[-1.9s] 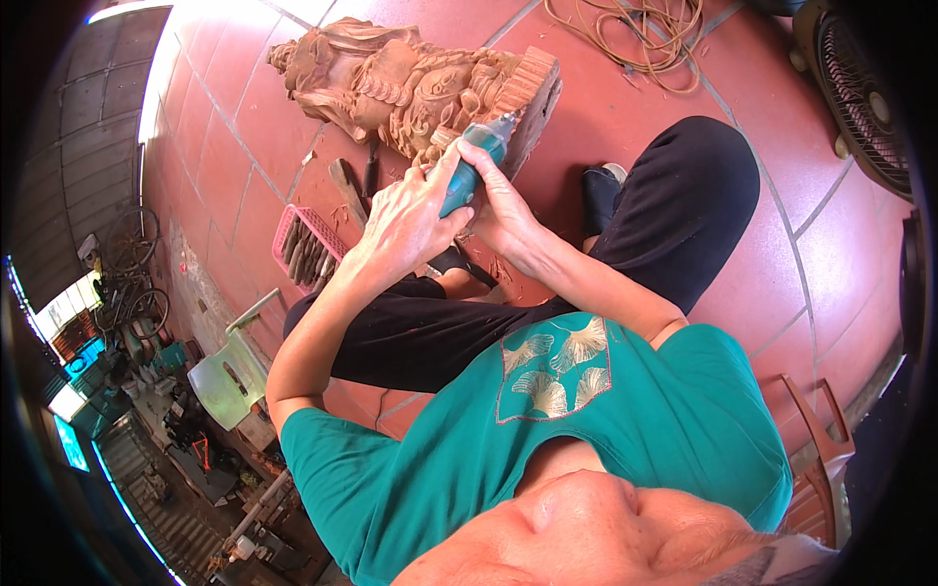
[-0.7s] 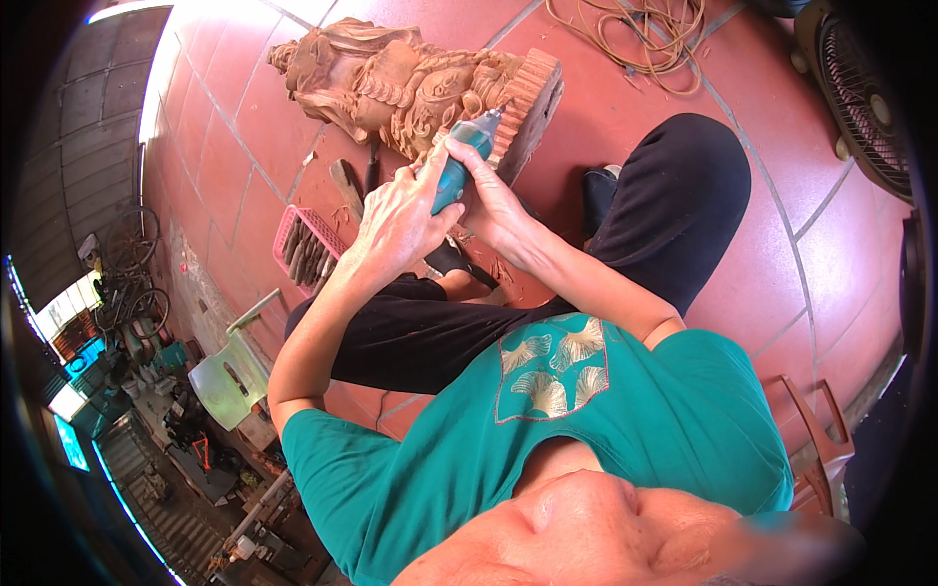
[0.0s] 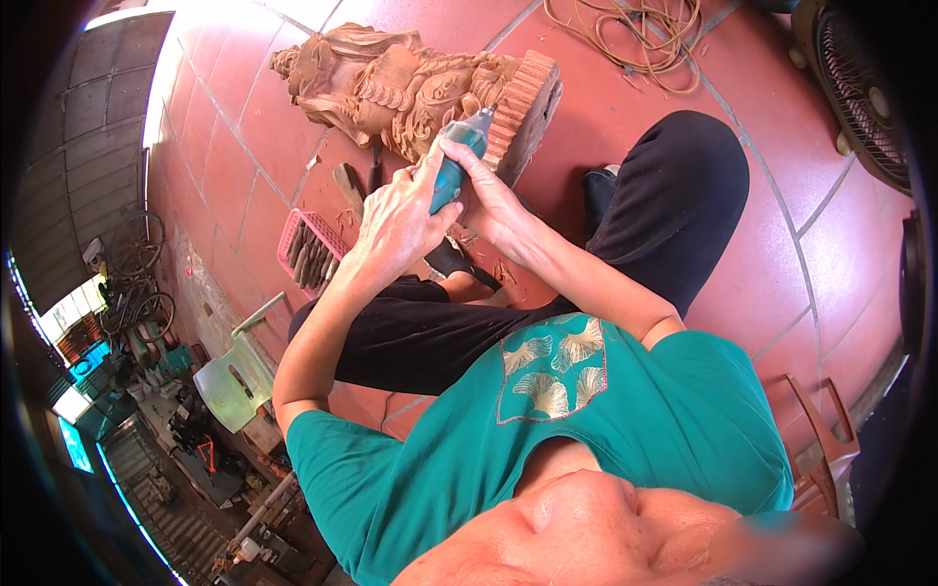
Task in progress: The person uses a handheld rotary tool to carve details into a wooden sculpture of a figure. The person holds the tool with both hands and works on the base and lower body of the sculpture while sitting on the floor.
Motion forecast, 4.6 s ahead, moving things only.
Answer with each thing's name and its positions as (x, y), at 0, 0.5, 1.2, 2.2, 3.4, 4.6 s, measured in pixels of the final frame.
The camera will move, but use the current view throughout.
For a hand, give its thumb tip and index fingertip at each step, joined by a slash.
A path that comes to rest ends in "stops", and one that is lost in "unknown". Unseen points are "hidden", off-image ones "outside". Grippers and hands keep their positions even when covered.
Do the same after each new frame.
right hand: (447, 139)/(432, 150) (455, 140)/(441, 150) (467, 140)/(449, 153) (448, 138)/(433, 149) (463, 141)/(447, 151) (458, 140)/(446, 149)

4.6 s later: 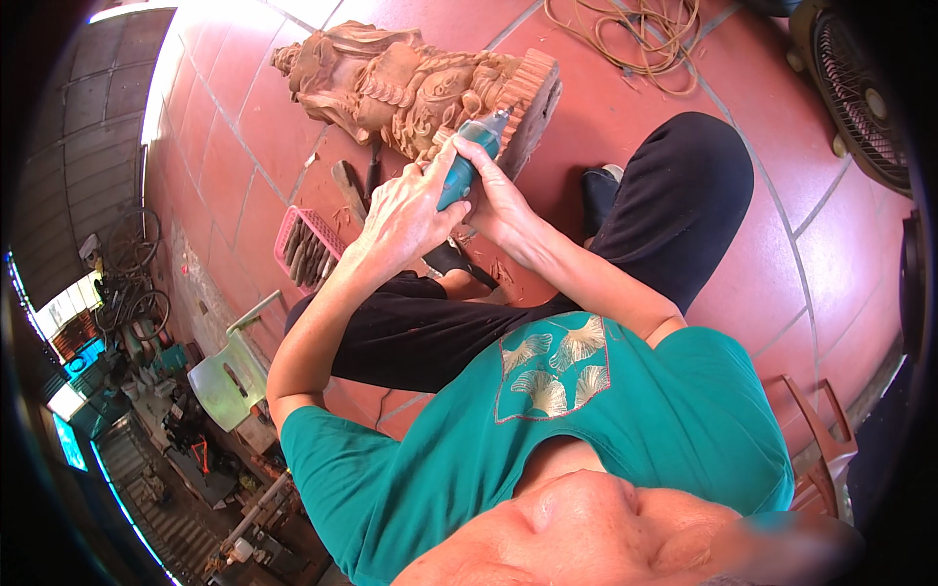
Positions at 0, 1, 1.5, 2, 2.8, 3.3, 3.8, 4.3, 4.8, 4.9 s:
teal handheld rotary tool: (469, 158) (466, 158) (460, 155) (462, 156) (458, 171) (446, 176) (466, 171) (486, 167) stops
left hand: (463, 208)/(446, 140) (459, 209)/(443, 141) (458, 206)/(435, 140) (460, 205)/(437, 138) (456, 226)/(437, 142) (453, 235)/(419, 157) (472, 229)/(439, 155) (489, 222)/(464, 148) stops
right hand: (460, 136)/(447, 145) (457, 135)/(443, 147) (449, 134)/(434, 145) (452, 133)/(438, 145) (450, 155)/(436, 159) (440, 162)/(432, 164) (462, 152)/(450, 156) (483, 145)/(468, 152) stops

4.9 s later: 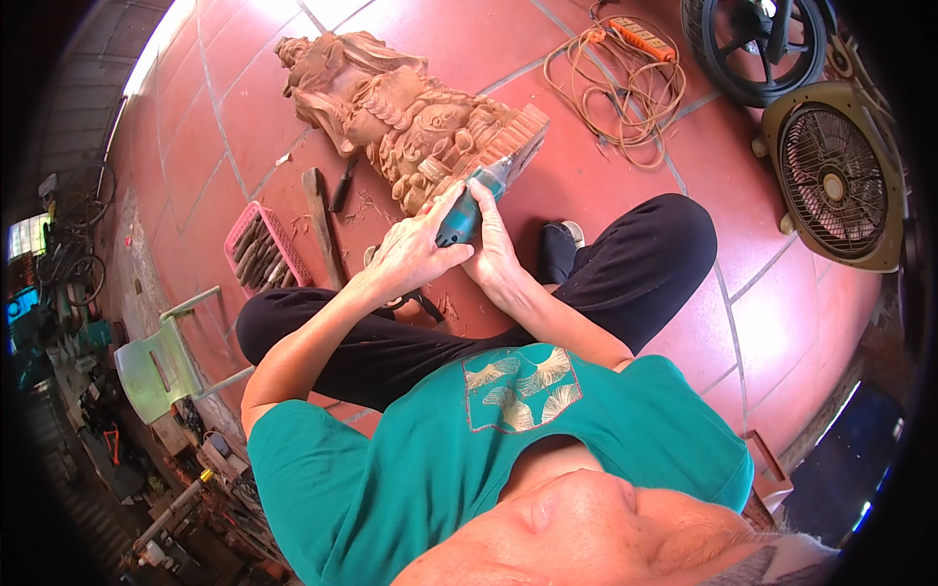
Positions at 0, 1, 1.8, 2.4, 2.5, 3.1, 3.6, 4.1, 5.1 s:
left hand: (465, 253)/(456, 182) (467, 249)/(458, 179) (466, 247)/(452, 176) (462, 245)/(449, 175) (462, 244)/(449, 175) (458, 240)/(444, 173) (456, 238)/(439, 173) (458, 238)/(441, 173) (463, 244)/(451, 175)
right hand: (473, 183)/(455, 186) (477, 179)/(457, 187) (471, 176)/(452, 185) (469, 172)/(448, 185) (469, 172)/(448, 184) (460, 169)/(441, 181) (456, 170)/(439, 180) (456, 169)/(442, 179) (470, 174)/(451, 185)

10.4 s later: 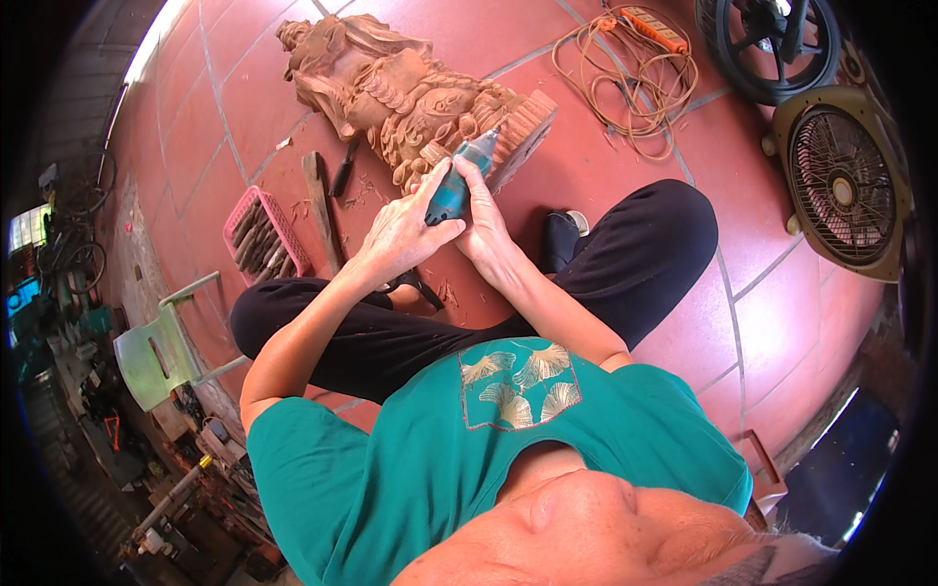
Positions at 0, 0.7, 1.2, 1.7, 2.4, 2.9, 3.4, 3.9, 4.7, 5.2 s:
teal handheld rotary tool: (459, 180) (465, 185) (473, 190) (477, 185) (476, 182) (472, 179) (470, 177) stops
left hand: (456, 227)/(441, 159) (461, 233)/(451, 165) (468, 239)/(459, 166) (471, 232)/(462, 160) (470, 228)/(462, 156) (469, 224)/(459, 153) stops
right hand: (456, 157)/(440, 166) (469, 162)/(450, 172) (477, 167)/(458, 171) (479, 161)/(461, 166) (478, 159)/(460, 163) (473, 155)/(458, 161) (470, 154)/(455, 160) stops

